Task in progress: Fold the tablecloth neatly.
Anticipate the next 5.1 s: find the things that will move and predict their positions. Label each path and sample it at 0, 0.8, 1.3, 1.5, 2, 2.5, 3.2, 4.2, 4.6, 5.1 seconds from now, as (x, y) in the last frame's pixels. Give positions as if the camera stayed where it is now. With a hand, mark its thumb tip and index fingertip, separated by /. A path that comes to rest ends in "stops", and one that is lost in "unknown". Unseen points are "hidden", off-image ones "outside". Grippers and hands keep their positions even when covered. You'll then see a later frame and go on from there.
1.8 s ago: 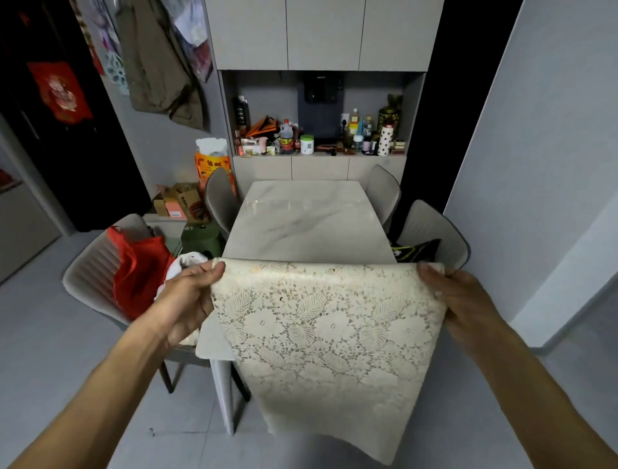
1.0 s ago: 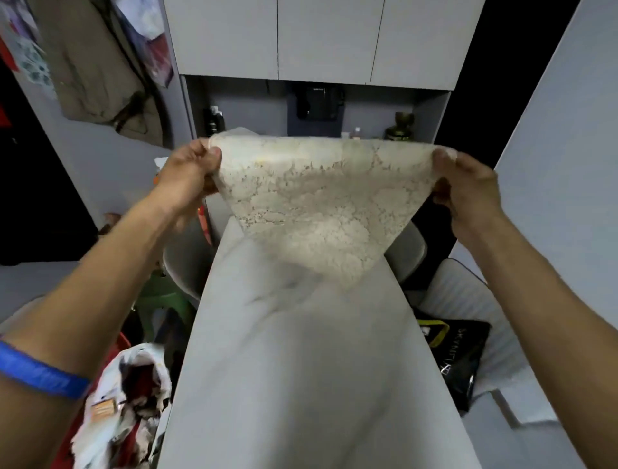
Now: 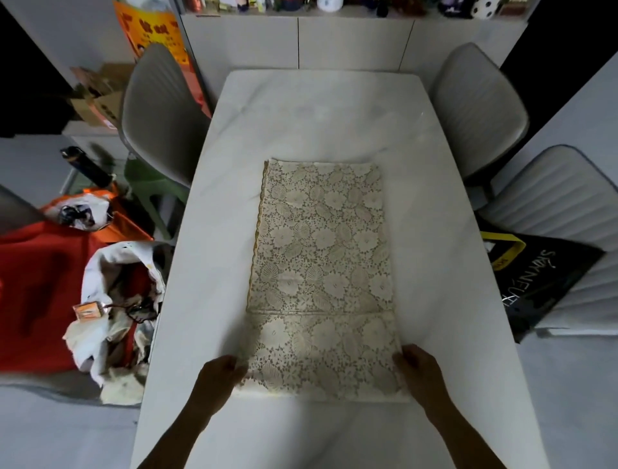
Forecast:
cream lace tablecloth: (322, 280) (322, 267) (321, 271) (321, 271) (326, 310) (336, 368) (335, 334) (346, 279) (385, 127) (347, 252)
left hand: (245, 368)/(234, 382) (247, 333)/(233, 334) (285, 359)/(277, 326) (269, 356)/(261, 329) (252, 380)/(250, 365) (222, 393)/(231, 394) (268, 321)/(269, 319) (265, 247)/(265, 237) (221, 102)/(228, 94) (269, 345)/(268, 327)
right hand: (396, 355)/(392, 357) (389, 318)/(397, 324) (360, 364)/(371, 337) (358, 363)/(376, 338) (410, 404)/(402, 397) (446, 411)/(432, 407) (406, 335)/(404, 332) (438, 251)/(437, 240) (539, 143)/(561, 129) (412, 357)/(415, 338)

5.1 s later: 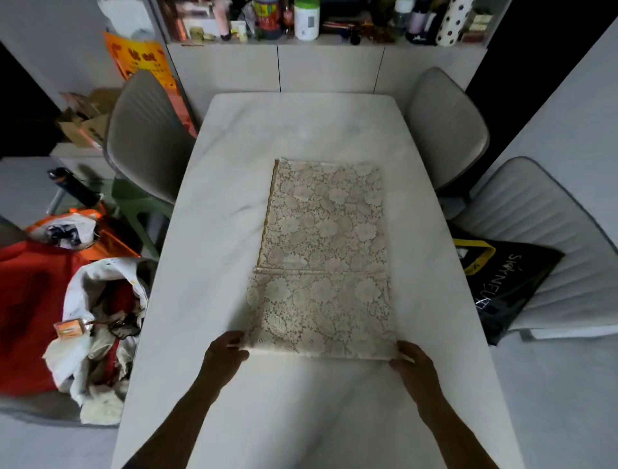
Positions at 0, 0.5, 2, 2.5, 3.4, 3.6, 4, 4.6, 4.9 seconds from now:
cream lace tablecloth: (323, 261) (322, 266) (326, 318) (325, 317) (325, 270) (324, 269) (325, 269) (326, 301) (314, 350)
left hand: (249, 355)/(248, 337) (252, 356)/(250, 350) (229, 429)/(259, 403) (235, 441)/(259, 402) (252, 342)/(248, 356) (254, 341)/(241, 348) (283, 385)/(283, 343) (258, 408)/(273, 399) (253, 406)/(251, 407)
right hand: (388, 361)/(391, 343) (392, 367)/(385, 358) (414, 445)/(399, 416) (403, 443)/(393, 418) (398, 329)/(399, 339) (397, 331)/(407, 331) (363, 391)/(368, 355) (379, 447)/(380, 432) (394, 427)/(399, 420)

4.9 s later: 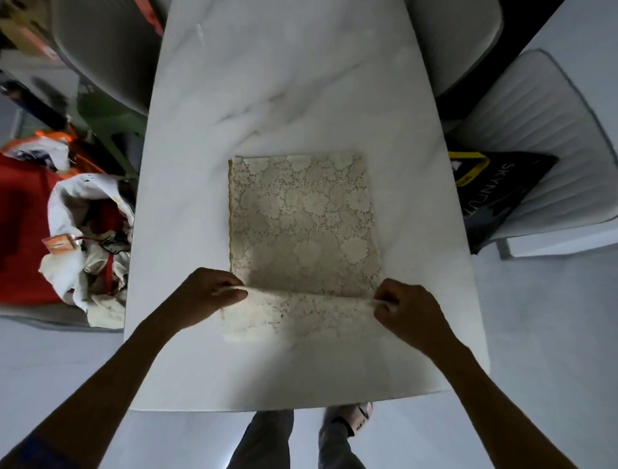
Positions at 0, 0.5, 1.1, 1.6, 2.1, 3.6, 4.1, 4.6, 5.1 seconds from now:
cream lace tablecloth: (302, 247) (304, 240) (305, 237) (311, 240) (314, 242) (297, 151) (320, 250) (323, 272) (320, 277)
left hand: (246, 294)/(244, 297) (239, 267)/(235, 265) (243, 296)/(231, 297) (239, 317)/(236, 303) (243, 306)/(238, 311) (255, 216)/(261, 211) (293, 303)/(290, 295) (281, 316)/(280, 313) (270, 318)/(291, 288)
right hand: (376, 309)/(381, 304) (368, 267)/(370, 261) (376, 271)/(392, 263) (390, 286)/(391, 287) (385, 300)/(388, 301) (343, 200)/(331, 191) (346, 331)/(344, 300) (362, 346)/(349, 330) (360, 344)/(343, 311)

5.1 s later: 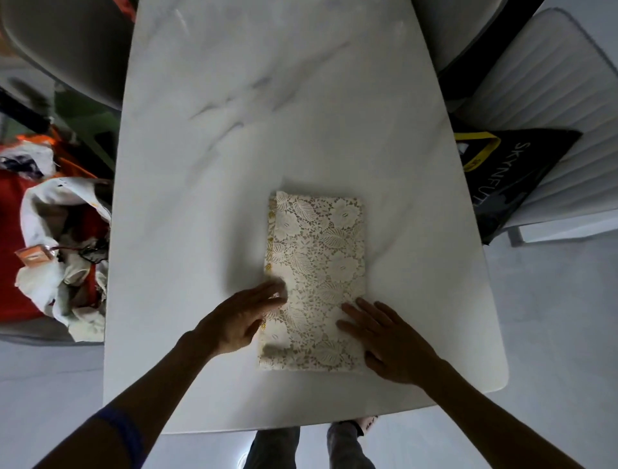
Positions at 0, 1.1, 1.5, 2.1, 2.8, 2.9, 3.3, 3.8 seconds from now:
cream lace tablecloth: (315, 280) (313, 252) (316, 251) (313, 251) (320, 289) (322, 286) (322, 282) (323, 292)
left hand: (261, 328)/(283, 295) (271, 276)/(256, 301) (279, 278)/(295, 254) (277, 256)/(289, 252) (280, 288)/(266, 298) (283, 272)/(263, 293) (281, 269)/(270, 284) (301, 269)/(291, 282)
right hand: (362, 353)/(343, 318) (348, 272)/(350, 284) (353, 269)/(359, 288) (336, 309)/(331, 271) (349, 280)/(342, 272) (354, 268)/(354, 257) (313, 290)/(318, 260) (344, 288)/(369, 255)

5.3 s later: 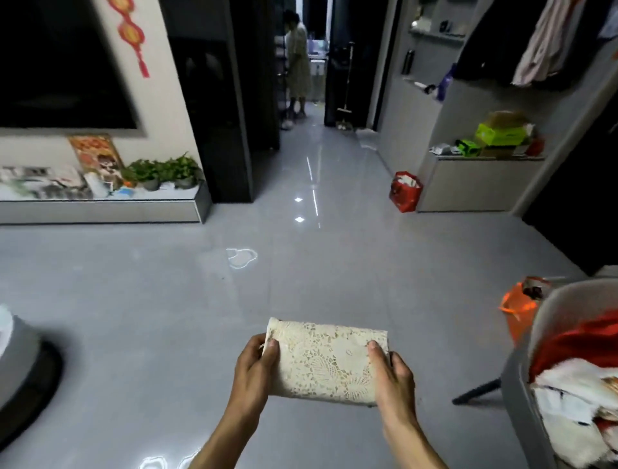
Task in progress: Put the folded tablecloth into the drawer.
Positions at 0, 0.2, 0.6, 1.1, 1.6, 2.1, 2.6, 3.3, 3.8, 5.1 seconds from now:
cream lace tablecloth: (326, 362) (263, 314) (191, 240) (132, 189) (118, 160) (129, 178) (159, 218) (147, 207) (156, 200) (154, 211)
beige cabinet drawer: (160, 212) (160, 212) (160, 212) (160, 212) (160, 212) (160, 212) (160, 212) (174, 210) (156, 209) (152, 213)
left hand: (274, 341)/(283, 340) (216, 302)/(223, 302) (153, 241)/(159, 241) (101, 186)/(107, 186) (95, 155)/(100, 156) (116, 166)/(119, 173) (151, 210)/(152, 213) (139, 206)/(142, 207) (150, 199)/(152, 198) (148, 204)/(150, 202)
right hand: (370, 346)/(372, 370) (298, 304)/(296, 313) (220, 232)/(219, 236) (156, 183)/(152, 186) (137, 159)/(135, 158) (144, 175)/(142, 176) (171, 216)/(170, 217) (176, 217)/(175, 217) (172, 210)/(174, 210) (152, 219)/(152, 213)

